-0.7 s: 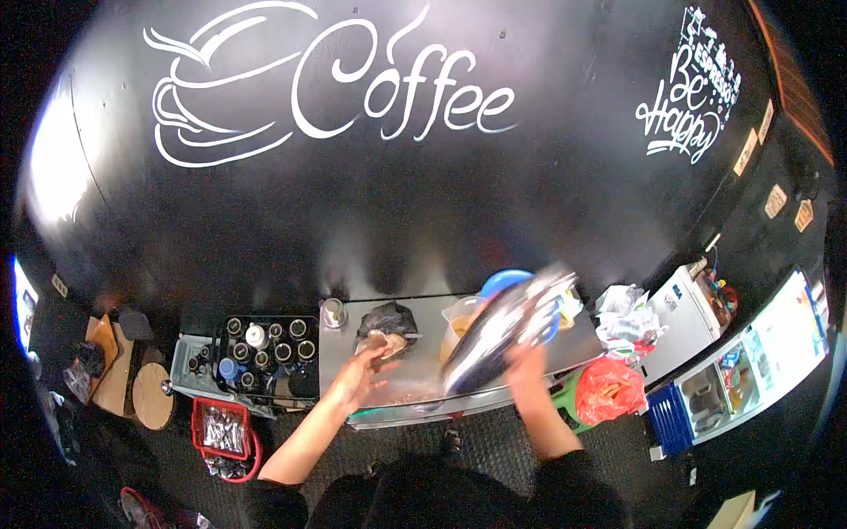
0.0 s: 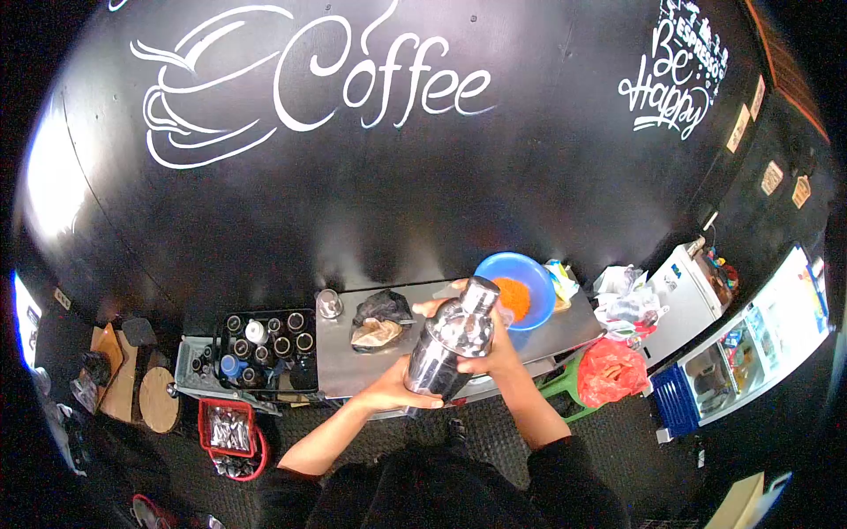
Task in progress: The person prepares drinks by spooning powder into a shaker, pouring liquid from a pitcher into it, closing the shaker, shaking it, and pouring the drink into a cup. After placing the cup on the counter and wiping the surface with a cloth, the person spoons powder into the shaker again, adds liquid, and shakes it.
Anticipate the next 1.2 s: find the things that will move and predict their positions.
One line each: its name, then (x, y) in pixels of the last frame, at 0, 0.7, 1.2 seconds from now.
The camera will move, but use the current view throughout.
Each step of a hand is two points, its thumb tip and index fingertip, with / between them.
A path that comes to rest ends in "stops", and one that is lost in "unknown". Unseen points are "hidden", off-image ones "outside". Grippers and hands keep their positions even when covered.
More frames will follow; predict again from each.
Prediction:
stainless steel cocktail shaker: (453, 344) (439, 335) (506, 304)
left hand: (444, 405)/(449, 361) (446, 397)/(422, 337) (305, 321)/(297, 303)
right hand: (453, 369)/(454, 286) (416, 382)/(459, 302) (542, 301)/(509, 279)

